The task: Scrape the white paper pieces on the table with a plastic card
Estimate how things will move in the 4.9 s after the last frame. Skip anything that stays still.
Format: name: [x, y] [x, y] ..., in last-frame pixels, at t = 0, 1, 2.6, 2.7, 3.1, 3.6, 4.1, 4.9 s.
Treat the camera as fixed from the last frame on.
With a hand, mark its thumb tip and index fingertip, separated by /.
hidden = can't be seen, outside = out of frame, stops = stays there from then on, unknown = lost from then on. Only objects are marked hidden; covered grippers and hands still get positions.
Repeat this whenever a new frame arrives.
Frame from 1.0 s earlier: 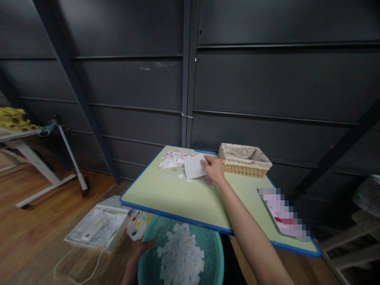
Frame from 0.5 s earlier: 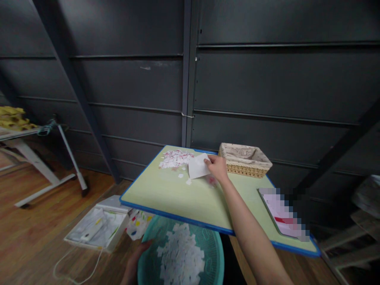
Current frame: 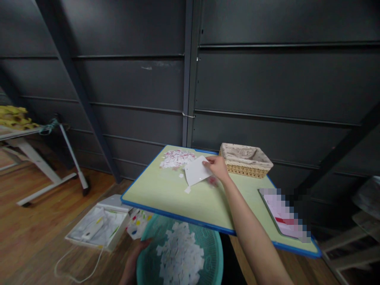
white plastic card: [197, 170] [182, 191] [202, 170] [200, 173] [196, 175] [190, 177] [190, 178] [189, 163]
white paper scrap: [188, 190] [174, 225] hidden hidden hidden hidden hidden hidden
white paper scrap: hidden hidden [193, 185] [193, 190] [186, 195] [183, 197] [182, 198] hidden
right hand: [204, 163]/[201, 162] [190, 179]/[188, 177] [209, 162]/[206, 162] [207, 165]/[204, 166] [202, 167]/[200, 167] [197, 170]/[197, 172] [196, 170]/[195, 172] [199, 162]/[197, 159]

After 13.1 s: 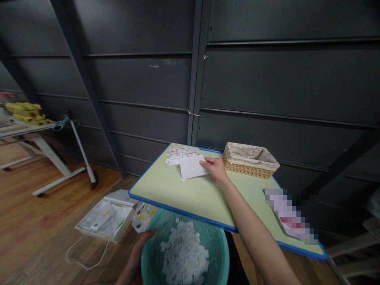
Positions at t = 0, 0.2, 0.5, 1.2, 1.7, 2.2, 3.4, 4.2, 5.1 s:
white plastic card: [194, 167] [195, 163] [195, 165] [197, 167] [198, 166] [198, 167] [197, 180] [209, 193] [208, 195]
teal plastic basket: hidden hidden [185, 250] [185, 250] [185, 250] [185, 250] [186, 251] [192, 257] [192, 262]
white paper scrap: [183, 180] [184, 175] [185, 176] [185, 179] [186, 180] [185, 181] [190, 183] [200, 191] [194, 198]
right hand: [201, 162]/[200, 159] [201, 160]/[201, 158] [202, 161]/[202, 158] [204, 161]/[203, 159] [206, 161]/[205, 159] [205, 162]/[204, 160] [207, 183]/[204, 183] [222, 207]/[214, 198] [221, 206]/[216, 201]

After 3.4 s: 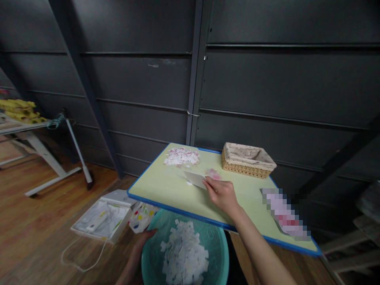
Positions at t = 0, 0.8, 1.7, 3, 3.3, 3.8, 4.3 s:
white plastic card: [197, 180] [208, 192] [207, 195] [208, 193] [205, 194] [212, 202] [215, 204]
teal plastic basket: [185, 250] [191, 256] [191, 261] stops
white paper scrap: [189, 183] [199, 191] [193, 197] [194, 195] [193, 194] [196, 193] [198, 193]
left hand: [158, 231]/[160, 225] [166, 231]/[165, 226] [167, 238]/[168, 232] [166, 240]/[167, 233] stops
right hand: [206, 183]/[203, 183] [221, 206]/[213, 198] [220, 205]/[215, 200] [221, 203]/[218, 198] [217, 205]/[213, 199] [223, 215]/[218, 207] [230, 218]/[225, 211]

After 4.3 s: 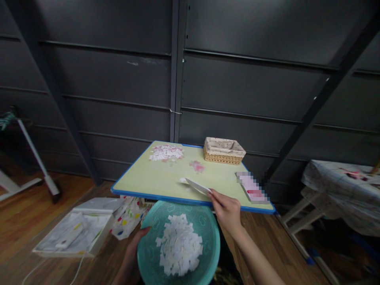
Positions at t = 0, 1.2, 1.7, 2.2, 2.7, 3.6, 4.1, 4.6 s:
white plastic card: [198, 188] [192, 179] [192, 196] [197, 188] [196, 187] [179, 153] [182, 156] [192, 176]
white paper scrap: [183, 180] [181, 180] [180, 186] [179, 193] hidden hidden hidden hidden
right hand: [211, 197]/[207, 192] [204, 183]/[201, 183] [206, 197]/[203, 203] [208, 192]/[207, 195] [208, 191]/[207, 193] [186, 152]/[187, 157] [190, 155]/[191, 160] [203, 176]/[205, 184]

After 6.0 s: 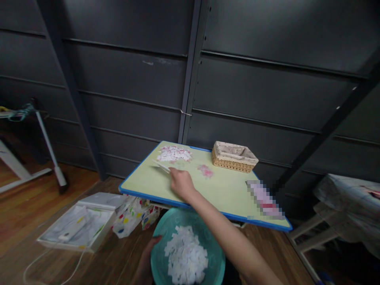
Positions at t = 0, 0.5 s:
white plastic card: [164, 168] [190, 159]
right hand: [175, 176]/[169, 173] [197, 162]/[200, 165]

